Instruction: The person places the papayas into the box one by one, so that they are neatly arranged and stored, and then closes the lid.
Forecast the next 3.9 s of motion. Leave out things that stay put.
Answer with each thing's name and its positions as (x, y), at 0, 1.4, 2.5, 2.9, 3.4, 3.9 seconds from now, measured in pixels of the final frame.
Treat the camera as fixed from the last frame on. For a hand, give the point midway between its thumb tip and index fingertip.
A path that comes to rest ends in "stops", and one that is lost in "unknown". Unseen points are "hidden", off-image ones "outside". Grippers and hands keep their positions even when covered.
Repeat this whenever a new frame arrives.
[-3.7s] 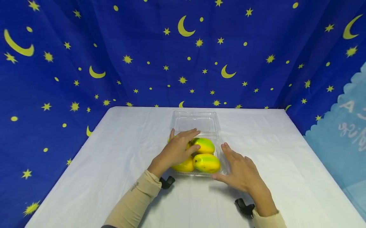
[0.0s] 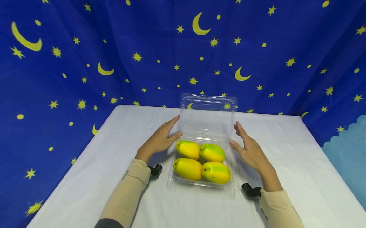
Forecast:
clear plastic box's hinged lid: (208, 118) (206, 125) (206, 152) (205, 157) stops
left hand: (179, 124) (171, 116) (171, 153) (172, 164) (171, 167) (172, 169)
right hand: (232, 131) (241, 128) (243, 163) (237, 168) (234, 173) (234, 175)

